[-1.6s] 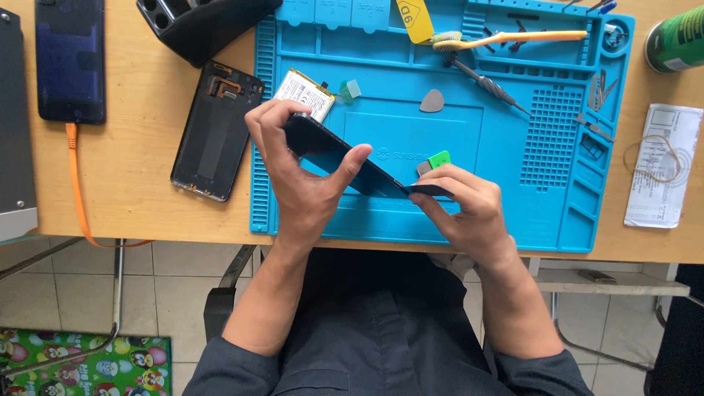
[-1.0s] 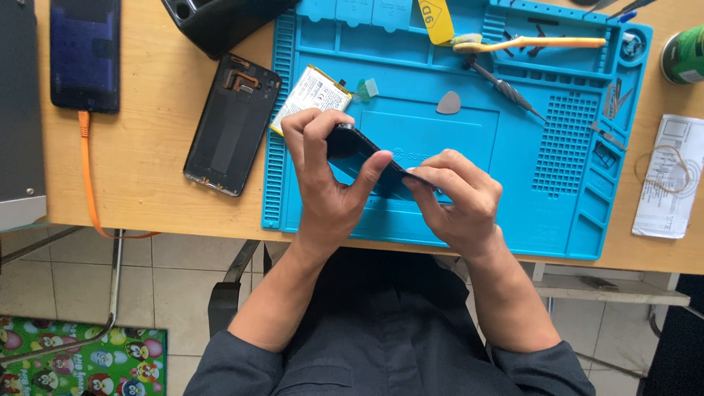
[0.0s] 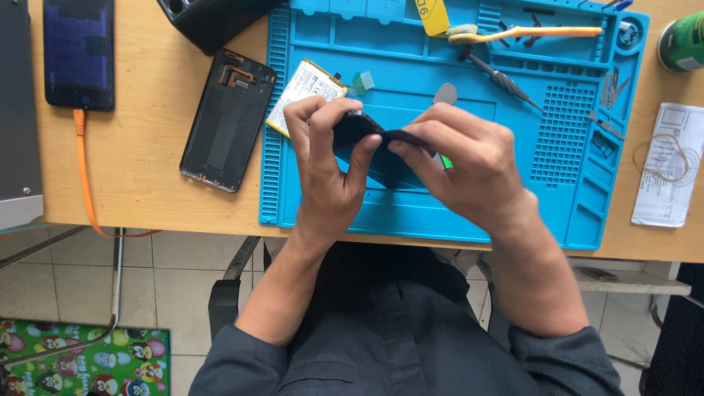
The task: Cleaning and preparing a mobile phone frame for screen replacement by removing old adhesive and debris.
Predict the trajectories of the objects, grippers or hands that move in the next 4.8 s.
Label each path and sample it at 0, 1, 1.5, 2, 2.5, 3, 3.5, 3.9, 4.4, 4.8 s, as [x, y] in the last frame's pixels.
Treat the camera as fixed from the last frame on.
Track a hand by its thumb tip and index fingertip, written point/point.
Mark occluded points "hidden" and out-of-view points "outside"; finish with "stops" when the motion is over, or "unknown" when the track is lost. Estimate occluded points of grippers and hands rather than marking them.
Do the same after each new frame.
phone display panel with orange flex cable: [368, 148] [371, 161] [378, 172] [377, 174] [376, 175] [376, 176] [377, 173] [394, 158] [387, 153] [393, 158]
black and silver phone frame: [377, 137] [375, 153] [379, 167] [380, 167] [379, 169] [377, 171] [378, 168] [395, 154] [390, 149] [402, 144]
flat black pry card: [409, 139] [452, 165] [451, 166] [467, 168] [459, 176] [456, 189] [451, 196] [484, 163] [485, 175] [477, 186]
left hand: [374, 140]/[360, 104] [342, 140]/[327, 115] [395, 198]/[419, 156] [398, 201]/[415, 157] [397, 199]/[412, 162] [398, 199]/[412, 161] [403, 202]/[412, 151] [437, 178]/[403, 125] [435, 174]/[385, 123] [443, 167]/[357, 130]
right hand: [400, 136]/[400, 142] [442, 177]/[443, 171] [443, 178]/[449, 172] [449, 178]/[449, 178] [439, 190]/[442, 196] [437, 203]/[432, 200] [430, 206]/[437, 214] [459, 176]/[460, 170] [455, 172]/[448, 169] [452, 172]/[455, 173]

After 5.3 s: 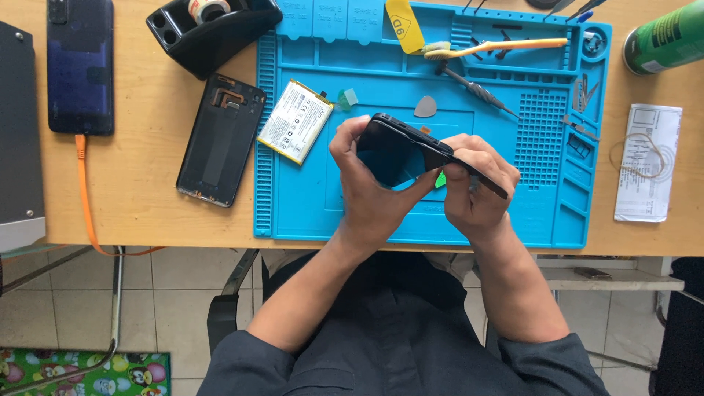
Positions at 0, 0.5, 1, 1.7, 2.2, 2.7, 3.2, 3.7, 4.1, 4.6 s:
phone display panel with orange flex cable: [394, 156] [404, 153] [397, 155] [397, 154] [375, 158] [416, 116] [428, 96] [420, 104] [397, 90] [433, 112]
black and silver phone frame: [407, 139] [408, 141] [402, 141] [403, 144] [372, 140] [418, 113] [437, 102] [446, 110] [482, 87] [580, 76]
flat black pry card: [480, 176] [459, 187] [431, 191] [419, 183] [452, 201] [474, 118] hidden hidden hidden hidden
left hand: [437, 169]/[364, 124] [401, 151]/[450, 152] [421, 158]/[448, 152] [442, 160]/[427, 154] [416, 163]/[387, 146] [435, 131]/[416, 74] [443, 145]/[434, 108] [436, 142]/[425, 105] [418, 130]/[393, 47] [454, 157]/[422, 49]
right hand: [449, 165]/[442, 160] [434, 167]/[432, 175] [415, 174]/[415, 176] [407, 187]/[419, 193] [433, 184]/[438, 185] [464, 178]/[477, 52] [414, 163]/[406, 83] [424, 165]/[421, 81] [459, 138]/[456, 52] [621, 80]/[560, 29]

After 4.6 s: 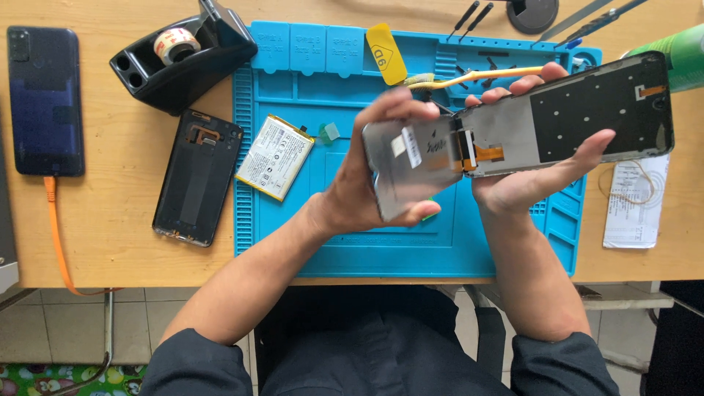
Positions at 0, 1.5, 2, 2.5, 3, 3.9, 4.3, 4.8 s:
phone display panel with orange flex cable: [412, 165] [375, 161] [285, 110] [364, 149] [411, 190] [329, 177] [342, 183] [342, 183]
black and silver phone frame: [567, 119] [564, 98] [585, 91] [443, 185] [424, 168] [424, 168] [422, 173] [496, 237]
razor blade with green sleeve: [427, 216] [427, 216] [427, 216] [427, 216] [427, 216] [427, 216] [427, 216] [462, 153]
left hand: [435, 209]/[398, 102] [415, 200]/[377, 115] [308, 142]/[275, 29] [352, 131]/[415, 99] [414, 176]/[414, 196] [337, 172]/[303, 132] [400, 235]/[383, 204] [449, 174]/[456, 132]
right hand: [607, 134]/[545, 74] [643, 120]/[547, 42] [669, 111]/[591, 28] [435, 152]/[417, 124] [469, 171]/[443, 155] [433, 145]/[442, 104] [426, 216]/[431, 150] [498, 281]/[527, 222]

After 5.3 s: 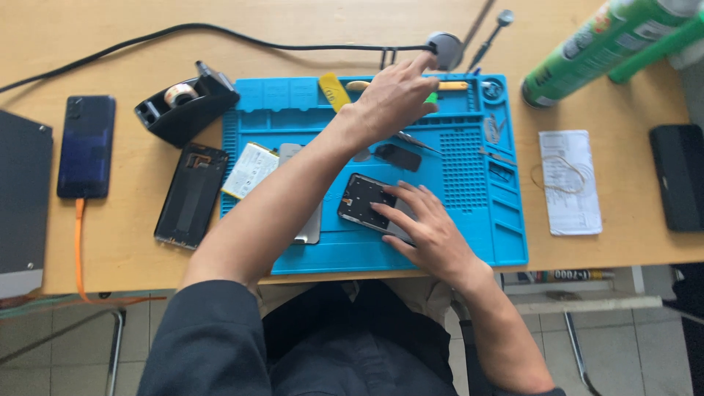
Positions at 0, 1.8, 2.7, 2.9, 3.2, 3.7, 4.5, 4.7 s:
black and silver phone frame: [383, 209] [396, 217] stops
yellow toothbrush: [409, 86] [431, 85] stops
grey desk drawer: [588, 295] [588, 295] [588, 295] [588, 295] [588, 295] [531, 305] [534, 295] [566, 294]
left hand: [433, 101]/[436, 85] [197, 320]/[189, 323] [205, 346]/[200, 331] [208, 347]/[200, 329] [208, 344]/[205, 355] [207, 339]/[206, 355] [206, 339]/[202, 345] [206, 336]/[200, 345]
right hand: [387, 241]/[376, 207] [507, 353]/[480, 380] [450, 351]/[459, 370] [454, 346]/[463, 365] [458, 362]/[464, 365] [521, 331]/[502, 319] [521, 316]/[500, 311] [552, 312]/[550, 319]

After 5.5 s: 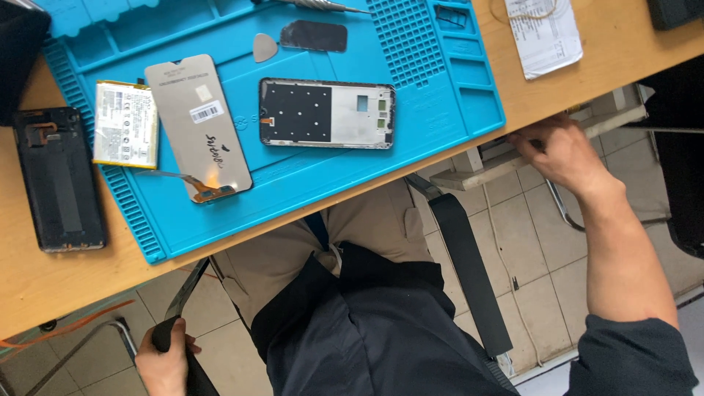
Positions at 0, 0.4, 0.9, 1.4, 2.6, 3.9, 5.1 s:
B-7000 glue tube: hidden [548, 166] [283, 279] outside [18, 263] stops
grey desk drawer: [539, 143] [539, 143] [548, 142] [518, 141] hidden hidden hidden
left hand: [179, 320]/[175, 331] [336, 289]/[316, 251] [301, 283]/[285, 261] [23, 305]/outside [195, 318]/[172, 315] [265, 274]/[249, 258] [194, 270]/[184, 247]
right hand: [516, 142]/[517, 139] [603, 172]/[603, 183] [529, 178]/[567, 154] [496, 138]/[522, 120] [464, 205]/[462, 227] [450, 209]/[464, 203] [475, 187]/[486, 183]

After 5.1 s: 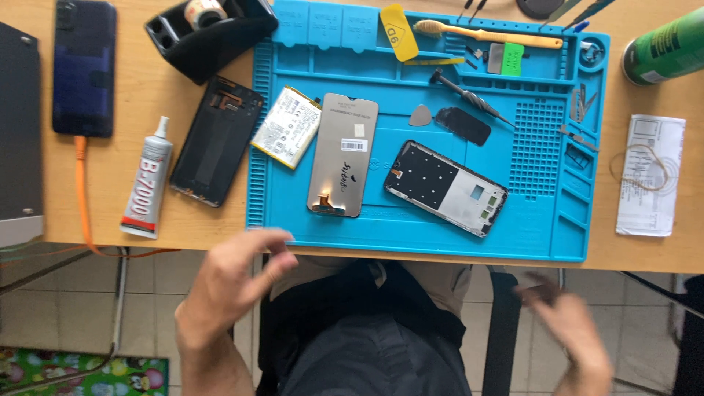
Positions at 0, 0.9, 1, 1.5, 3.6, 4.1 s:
green-handled glue remover tool: hidden outside outside outside [561, 309] [528, 313]
left hand: [293, 261]/[290, 237] [198, 190]/[168, 178] [194, 193]/[165, 183] [188, 202]/[166, 191] unknown
right hand: [522, 289]/[530, 288] outside outside outside [608, 311]/[587, 295] [562, 309]/[548, 292]

